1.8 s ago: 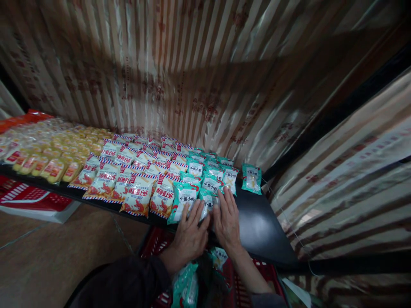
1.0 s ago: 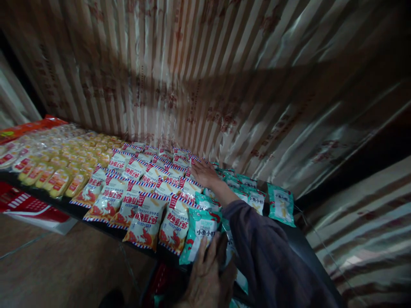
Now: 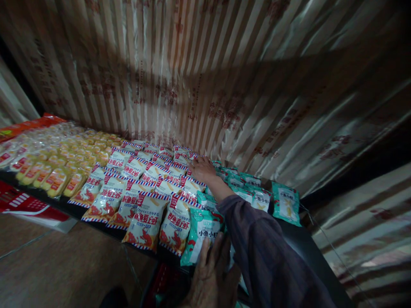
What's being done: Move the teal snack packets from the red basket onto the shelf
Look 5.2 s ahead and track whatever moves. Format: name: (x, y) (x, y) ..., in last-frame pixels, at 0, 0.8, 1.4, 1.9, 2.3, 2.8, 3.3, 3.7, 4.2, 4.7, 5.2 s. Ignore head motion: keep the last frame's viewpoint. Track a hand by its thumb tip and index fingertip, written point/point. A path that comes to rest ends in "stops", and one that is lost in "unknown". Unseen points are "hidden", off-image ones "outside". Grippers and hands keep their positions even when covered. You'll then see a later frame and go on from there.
teal snack packet: (204, 234) (200, 234) (197, 228) (198, 227) (197, 244) stops
teal snack packet: hidden (240, 255) (241, 259) (241, 264) (241, 272) stops
left hand: (235, 281)/(245, 259) (234, 286)/(243, 260) (228, 272)/(229, 244) (226, 261)/(227, 236) (223, 213)/(219, 191) (209, 179)/(203, 170) (211, 169)/(205, 166) (205, 168)/(202, 166) (207, 188)/(200, 175) (202, 207)/(195, 190) (169, 226)/(165, 204)
right hand: (188, 163)/(191, 164) (218, 168)/(212, 166) (249, 252)/(260, 232) (238, 256)/(251, 236) (230, 234)/(237, 213) (226, 199)/(231, 185) (225, 192)/(228, 181) (222, 187)/(224, 177) (250, 211)/(248, 195) (237, 213)/(236, 198) (186, 220)/(187, 201)

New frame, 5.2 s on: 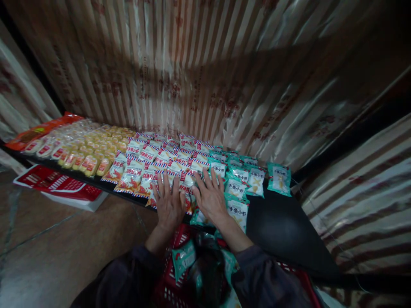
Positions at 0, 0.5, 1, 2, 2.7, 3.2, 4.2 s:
teal snack packet: (202, 214) (202, 214) (202, 214) (208, 203) (209, 201) (210, 198) (209, 198)
teal snack packet: (236, 216) (236, 216) (236, 216) (240, 220) (245, 216) (241, 211) (237, 210)
left hand: (182, 192)/(178, 177) (174, 193)/(172, 177) (176, 193)/(171, 179) (217, 226)/(222, 209) (217, 217)/(222, 202) (219, 216)/(221, 200) (218, 211)/(223, 195)
right hand: (194, 187)/(195, 174) (187, 186)/(189, 174) (195, 188)/(196, 174) (231, 226)/(254, 215) (235, 221)/(260, 213) (230, 216)/(257, 208) (236, 208)/(253, 198)

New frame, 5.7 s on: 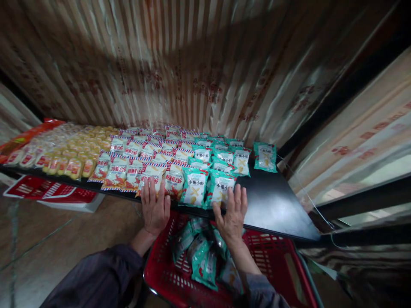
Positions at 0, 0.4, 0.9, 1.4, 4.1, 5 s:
stack of teal snack packets: hidden hidden hidden hidden (222, 273) (244, 307)
left hand: (167, 196)/(164, 181) (159, 189)/(153, 174) (162, 188)/(158, 175) (165, 190)/(162, 176) (221, 261)/(224, 263) outside/(240, 291)
right hand: (214, 202)/(229, 189) (210, 199)/(223, 186) (211, 199)/(222, 185) (212, 198)/(221, 184) (227, 261)/(229, 252) (259, 288)/(248, 284)

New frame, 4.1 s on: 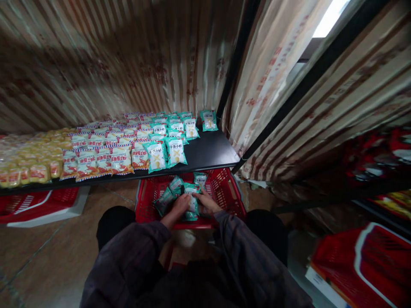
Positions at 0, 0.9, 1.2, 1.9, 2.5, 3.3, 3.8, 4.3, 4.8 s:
stack of teal snack packets: (191, 202) (199, 207) (199, 209) (197, 210) (197, 207) (191, 207) (188, 210) stops
left hand: (189, 196)/(193, 197) (199, 216)/(197, 201) (200, 220)/(197, 203) (200, 222)/(195, 207) (197, 219)/(194, 206) (199, 217)/(192, 208) (189, 217)/(188, 207) (184, 214)/(186, 207) (183, 213)/(184, 209)
right hand: (192, 193)/(194, 189) (205, 194)/(202, 197) unknown

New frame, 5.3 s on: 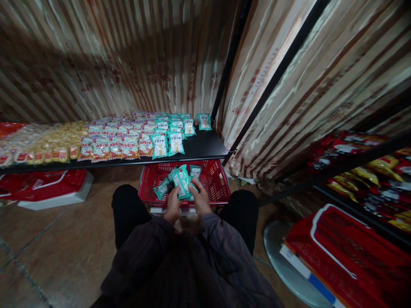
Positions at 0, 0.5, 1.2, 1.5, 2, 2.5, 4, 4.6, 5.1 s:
stack of teal snack packets: (182, 182) (182, 181) (183, 181) (183, 181) (183, 182) (184, 184) (189, 184) (192, 182) (194, 179)
left hand: (179, 185)/(182, 186) (179, 185)/(175, 185) (178, 186)/(177, 186) (178, 186)/(177, 186) (179, 185)/(178, 186) (180, 186)/(176, 185) (192, 194)/(194, 190) (188, 186)/(184, 183) (191, 182)/(185, 182)
right hand: (189, 186)/(191, 179) (189, 187)/(190, 181) (187, 188)/(188, 182) (189, 188)/(190, 182) (191, 187)/(191, 183) (192, 187)/(193, 183) (195, 188)/(194, 185) (198, 186)/(197, 183) (200, 182)/(199, 183)

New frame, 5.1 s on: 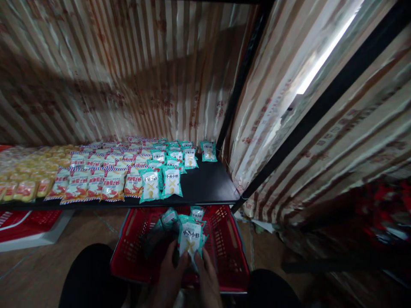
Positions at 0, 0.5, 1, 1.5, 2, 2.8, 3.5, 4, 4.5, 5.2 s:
stack of teal snack packets: (191, 240) (198, 223) (200, 201) (201, 183) (199, 176) (195, 166) (193, 163) stops
left hand: (186, 251)/(178, 241) (193, 235)/(185, 220) (195, 213)/(189, 200) (194, 199)/(190, 186) (197, 194)/(195, 181) (195, 181)/(195, 170) (194, 178)/(192, 167) (193, 178)/(192, 166) (197, 182)/(200, 169) (185, 174)/(185, 165)
right hand: (199, 253)/(198, 245) (200, 228)/(198, 223) (202, 205)/(201, 204) (203, 186)/(201, 187) (201, 179)/(200, 179) (197, 169)/(198, 168) (193, 166)/(196, 164) (195, 159)/(194, 157) unknown

